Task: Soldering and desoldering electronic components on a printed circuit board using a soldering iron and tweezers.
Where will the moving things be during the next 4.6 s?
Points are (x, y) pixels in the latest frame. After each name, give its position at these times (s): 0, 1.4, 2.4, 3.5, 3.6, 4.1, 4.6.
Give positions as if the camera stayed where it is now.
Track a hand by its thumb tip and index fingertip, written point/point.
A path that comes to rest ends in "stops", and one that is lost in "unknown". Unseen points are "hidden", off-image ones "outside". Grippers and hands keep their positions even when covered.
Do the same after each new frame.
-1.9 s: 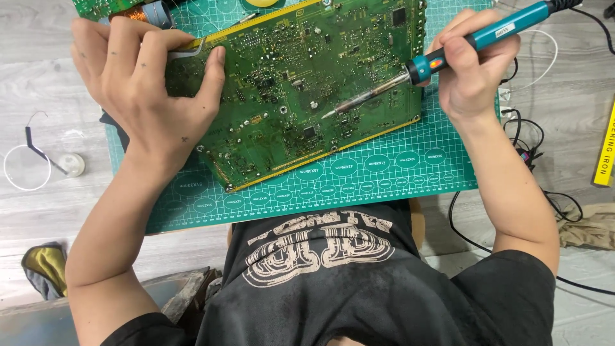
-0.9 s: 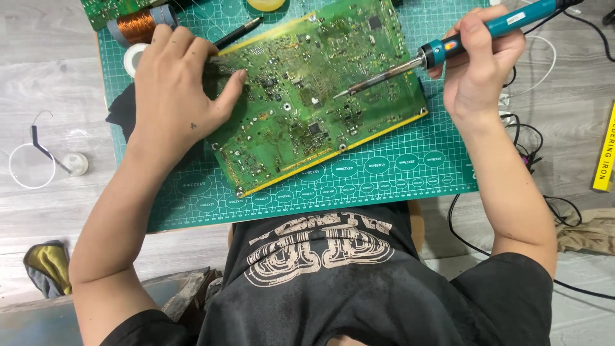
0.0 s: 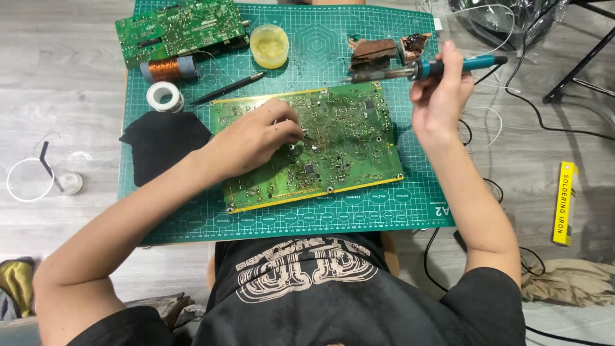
teal soldering iron: (428, 69) (429, 67) (431, 67) (388, 91) stops
left hand: (297, 142)/(296, 133) (290, 124)/(308, 127) (291, 124)/(309, 127) (277, 127)/(299, 122) stops
right hand: (445, 46)/(435, 65) (448, 39)/(444, 61) (449, 39)/(444, 60) (393, 65)/(399, 84) (394, 65)/(400, 84) (392, 65)/(399, 84) (389, 66)/(397, 85)

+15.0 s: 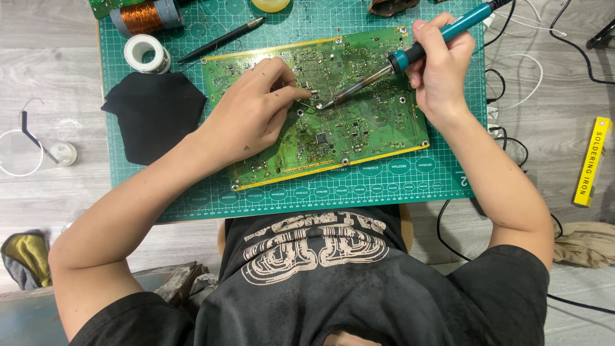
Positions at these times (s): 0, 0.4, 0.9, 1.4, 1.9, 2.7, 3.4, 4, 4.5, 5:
curved metal tweezers: (296, 100) (297, 100) (297, 101) (297, 102) (297, 102) (282, 101) stops
left hand: (281, 98)/(307, 91) (280, 98)/(308, 92) (281, 100)/(309, 93) (287, 104)/(308, 91) (284, 103)/(308, 95) (283, 110)/(306, 95) stops

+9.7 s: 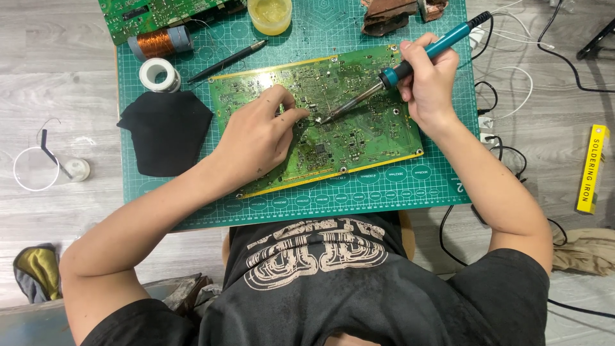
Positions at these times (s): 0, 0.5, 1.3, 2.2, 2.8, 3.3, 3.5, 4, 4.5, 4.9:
teal soldering iron: (400, 71) (400, 72) (403, 71) (403, 71) (405, 71) (405, 72) (404, 72) (400, 71) (398, 72) (421, 69)
left hand: (284, 122)/(304, 109) (283, 123)/(303, 109) (276, 114)/(298, 106) (279, 108)/(303, 105) (302, 116)/(309, 111) (301, 114)/(309, 109) (284, 112)/(305, 108) (280, 114)/(304, 107) (279, 116)/(304, 107) (282, 119)/(303, 108)
right hand: (403, 43)/(415, 65) (403, 44)/(415, 65) (405, 43)/(419, 65) (407, 43)/(421, 64) (407, 43)/(421, 65) (407, 42)/(422, 65) (407, 42)/(420, 65) (405, 41)/(415, 63) (405, 41)/(413, 62) (430, 40)/(440, 63)

